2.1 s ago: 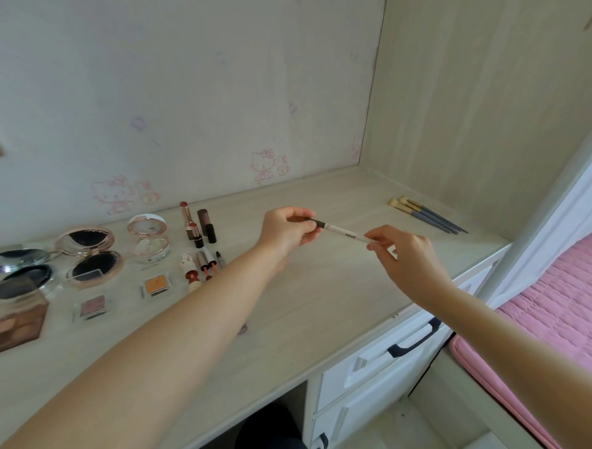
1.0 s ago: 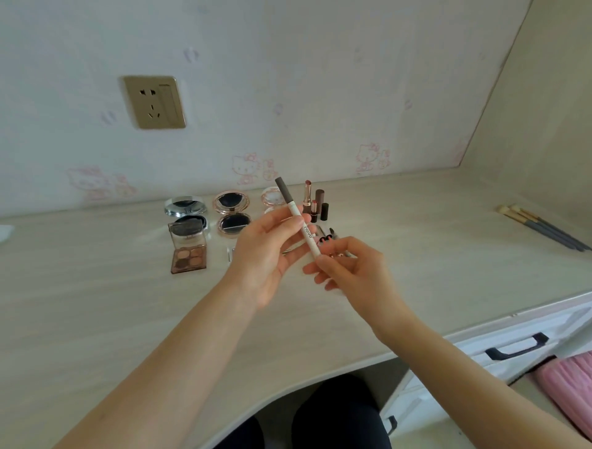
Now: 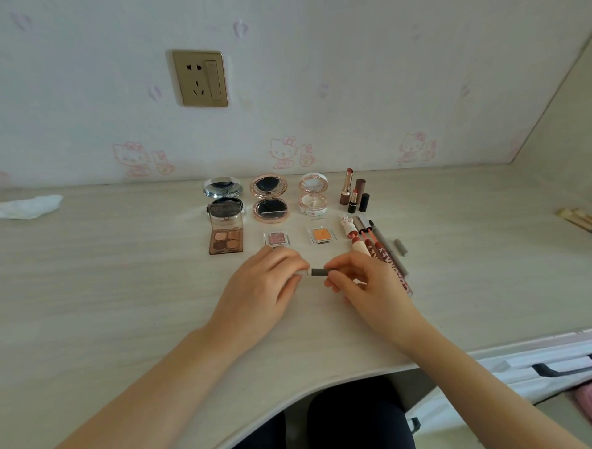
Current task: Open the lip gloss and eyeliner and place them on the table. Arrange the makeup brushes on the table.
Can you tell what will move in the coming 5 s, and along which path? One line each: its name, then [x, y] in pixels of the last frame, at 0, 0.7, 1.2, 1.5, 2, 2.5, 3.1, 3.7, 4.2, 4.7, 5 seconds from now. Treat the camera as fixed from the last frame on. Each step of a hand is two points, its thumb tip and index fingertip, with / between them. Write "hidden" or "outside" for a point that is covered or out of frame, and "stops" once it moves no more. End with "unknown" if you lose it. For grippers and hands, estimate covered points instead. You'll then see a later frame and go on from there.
white eyeliner pen: [298, 272] [297, 274] [296, 276] [295, 277] [297, 253] [387, 251] [445, 243] [440, 280] [426, 256] [398, 233] [391, 232]
dark grey eyeliner cap: [321, 272] [316, 280] [316, 280] [331, 271] [362, 264] [428, 251] [464, 252] [453, 257] [447, 257] [413, 242] [407, 242]
left hand: [299, 273]/[305, 266] [320, 280]/[294, 287] [323, 287]/[288, 290] [325, 292]/[291, 281] [289, 261]/[301, 249] [391, 251]/[402, 246] [461, 242]/[463, 239] [460, 264]/[442, 260] [448, 286]/[437, 278] [426, 263]/[416, 253] [420, 259]/[412, 249]
right hand: [331, 273]/[324, 269] [326, 277]/[316, 268] [327, 279]/[318, 269] [338, 273]/[332, 258] [363, 272]/[357, 252] [431, 261]/[431, 255] [469, 258]/[467, 251] [472, 267]/[459, 263] [459, 275]/[451, 263] [426, 249]/[416, 242] [421, 249]/[412, 240]

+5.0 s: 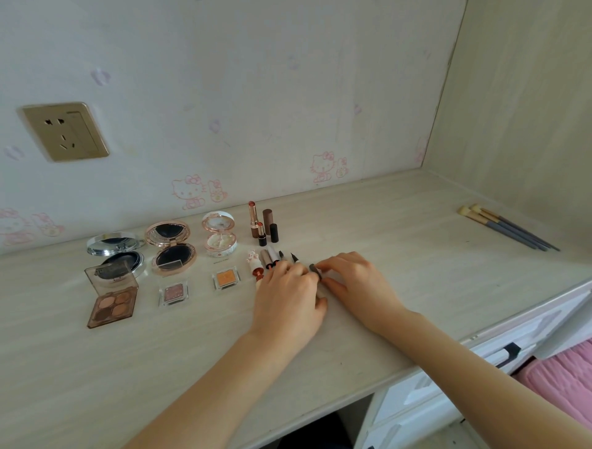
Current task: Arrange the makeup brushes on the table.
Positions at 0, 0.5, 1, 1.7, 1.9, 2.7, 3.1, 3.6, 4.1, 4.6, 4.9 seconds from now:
white eyeliner pen: [297, 262] [307, 276] stops
pair of blue-handled makeup brushes: [496, 227] [496, 227] [496, 227] [502, 229] [490, 235] [461, 203] [479, 211] [449, 210] [427, 214] [397, 208] [363, 209]
bunch of three blue-handled makeup brushes: [512, 226] [512, 226] [512, 226] [510, 226] [507, 226] [518, 223] [520, 222] [516, 221] [508, 224] [493, 225] [456, 217]
left hand: [321, 289]/[317, 278] [344, 271]/[343, 259] [427, 256]/[428, 254] [508, 234]/[492, 222] [501, 226]/[483, 223] [462, 208]/[447, 204] [489, 217]/[472, 217] [451, 214]/[441, 213] [432, 218]/[434, 224] [401, 215]/[408, 220] [372, 215]/[376, 220]
right hand: [327, 275]/[319, 267] [368, 272]/[361, 257] [485, 258]/[477, 247] [528, 220]/[521, 214] [523, 222]/[515, 219] [512, 225]/[524, 228] [526, 220]/[534, 230] [533, 216]/[532, 226] [511, 222]/[522, 232] [499, 226]/[506, 241] [463, 221]/[453, 234]

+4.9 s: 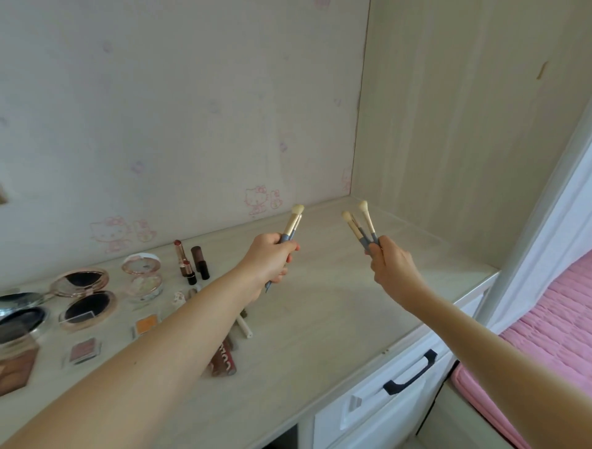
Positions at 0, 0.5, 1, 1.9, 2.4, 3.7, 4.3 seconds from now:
pair of blue-handled makeup brushes: [283, 241] [168, 263] [20, 351] [46, 396] [24, 403] outside [23, 409]
bunch of three blue-handled makeup brushes: [369, 241] [256, 271] [107, 356] outside outside outside [16, 439]
left hand: [292, 246]/[298, 250] [178, 274]/[191, 263] [36, 358]/[59, 342] [45, 395]/[68, 388] [71, 417]/[64, 437] outside outside/[18, 416]
right hand: [374, 245]/[368, 256] [264, 267]/[247, 274] [124, 350]/[98, 351] outside outside [79, 430]/[80, 406] [92, 405]/[72, 384]

